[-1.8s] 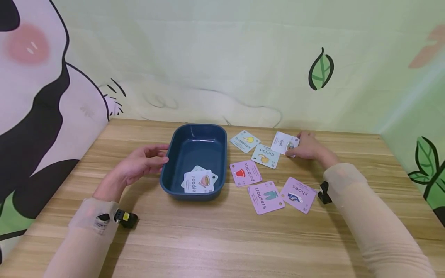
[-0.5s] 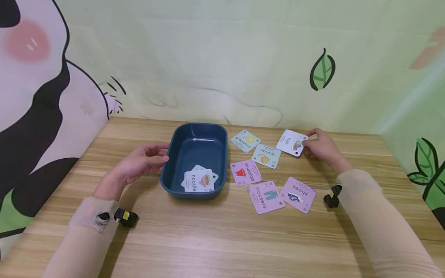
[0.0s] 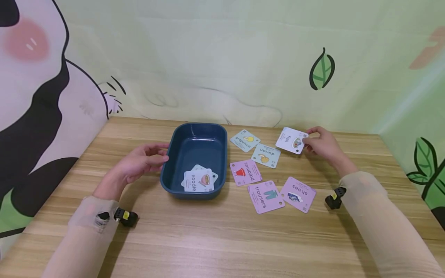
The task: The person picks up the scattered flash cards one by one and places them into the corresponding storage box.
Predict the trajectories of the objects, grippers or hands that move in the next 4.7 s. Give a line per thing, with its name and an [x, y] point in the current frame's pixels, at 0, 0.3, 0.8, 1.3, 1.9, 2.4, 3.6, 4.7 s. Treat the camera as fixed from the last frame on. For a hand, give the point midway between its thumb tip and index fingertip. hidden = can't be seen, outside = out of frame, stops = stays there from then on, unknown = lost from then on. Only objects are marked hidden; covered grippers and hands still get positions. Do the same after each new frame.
white fish flash card: [292, 141] [288, 141] [276, 142] [263, 144] [244, 153] [229, 159] [207, 168] [206, 176]
right hand: [295, 137] [292, 136] [281, 136] [268, 138] [251, 146] [237, 148] [214, 157] [219, 158]

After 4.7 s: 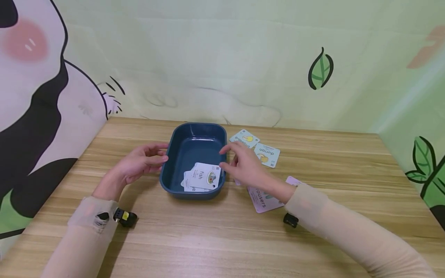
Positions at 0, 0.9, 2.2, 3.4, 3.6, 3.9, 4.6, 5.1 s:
pink shoes flash card: [293, 182] [293, 182] [293, 182] [297, 193] [298, 194] [298, 192] [297, 185] [297, 180]
right hand: [218, 158] [247, 157] [278, 171] [298, 191] [299, 191] [299, 190] [301, 180] [302, 171]

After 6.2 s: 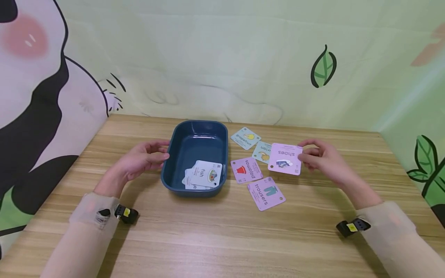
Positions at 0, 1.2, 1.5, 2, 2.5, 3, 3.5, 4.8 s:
pink shoes flash card: [285, 159] [256, 151] [245, 154] [229, 156] [222, 160] [207, 166] stops
right hand: [290, 151] [264, 144] [254, 146] [238, 147] [231, 148] [237, 153] [246, 165] [264, 186]

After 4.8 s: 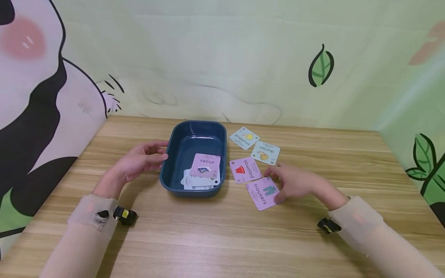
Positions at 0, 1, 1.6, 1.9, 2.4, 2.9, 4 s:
pink trousers flash card: [265, 193] [265, 192] [267, 190] [267, 188] [266, 185] [261, 179] [236, 156]
right hand: [263, 186] [264, 185] [265, 182] [264, 176] [263, 171] [261, 165] [244, 149]

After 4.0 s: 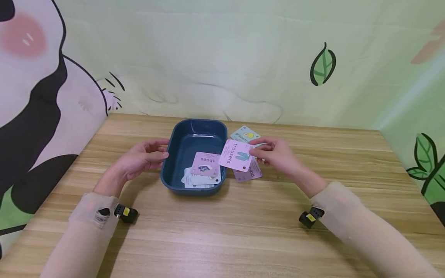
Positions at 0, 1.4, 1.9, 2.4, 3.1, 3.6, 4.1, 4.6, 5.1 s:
pink trousers flash card: [236, 155] [212, 155] [206, 158] stops
right hand: [245, 148] [227, 144] [233, 150] [244, 156] [244, 164] [243, 168] [245, 170] [247, 168] [249, 166]

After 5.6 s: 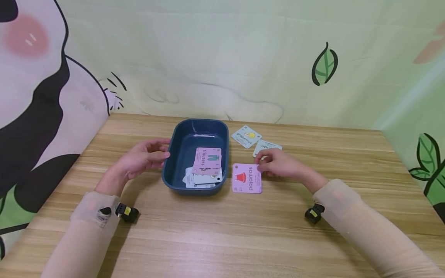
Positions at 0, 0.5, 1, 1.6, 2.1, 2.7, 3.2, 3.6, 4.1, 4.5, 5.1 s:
pink pajamas flash card: [247, 178] [247, 175] [249, 165] [241, 149] [227, 151] [215, 158] [206, 163] stops
right hand: [252, 165] [254, 164] [258, 156] [253, 146] [241, 147] [227, 149] [225, 152] [234, 153] [250, 154] [259, 152] [268, 150]

